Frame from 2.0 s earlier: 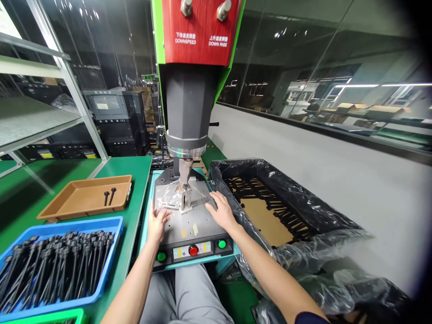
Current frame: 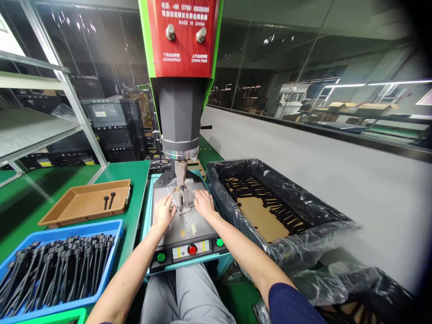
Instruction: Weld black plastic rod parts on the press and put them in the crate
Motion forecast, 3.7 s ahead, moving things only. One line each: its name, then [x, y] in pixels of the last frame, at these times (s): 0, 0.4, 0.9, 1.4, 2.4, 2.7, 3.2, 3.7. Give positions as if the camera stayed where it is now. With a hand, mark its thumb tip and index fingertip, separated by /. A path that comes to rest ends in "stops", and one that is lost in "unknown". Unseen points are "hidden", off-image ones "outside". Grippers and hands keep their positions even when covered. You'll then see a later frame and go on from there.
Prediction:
left hand: [174, 206]/[175, 196] [175, 202]/[174, 191] [172, 201]/[169, 191] [159, 252]/[149, 243] [160, 253]/[152, 242] [160, 253]/[152, 242] [166, 233]/[158, 220] [179, 202]/[168, 189]
right hand: [196, 199]/[194, 190] [195, 198]/[193, 188] [197, 199]/[196, 189] [219, 237]/[225, 225] [220, 242]/[230, 229] [221, 242]/[229, 228] [220, 235]/[224, 225] [186, 208]/[183, 200]

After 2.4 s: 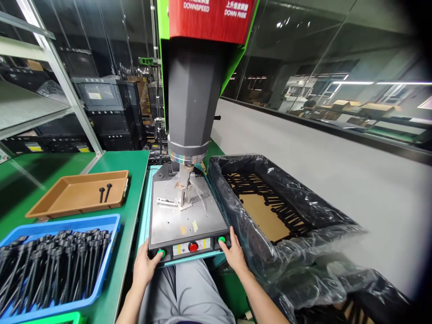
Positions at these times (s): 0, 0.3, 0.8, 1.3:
left hand: [159, 250]/[151, 238] [160, 250]/[151, 238] [167, 231]/[158, 217] [181, 199]/[170, 184]
right hand: [222, 240]/[231, 226] [222, 240]/[231, 226] [222, 233]/[227, 223] [188, 204]/[185, 196]

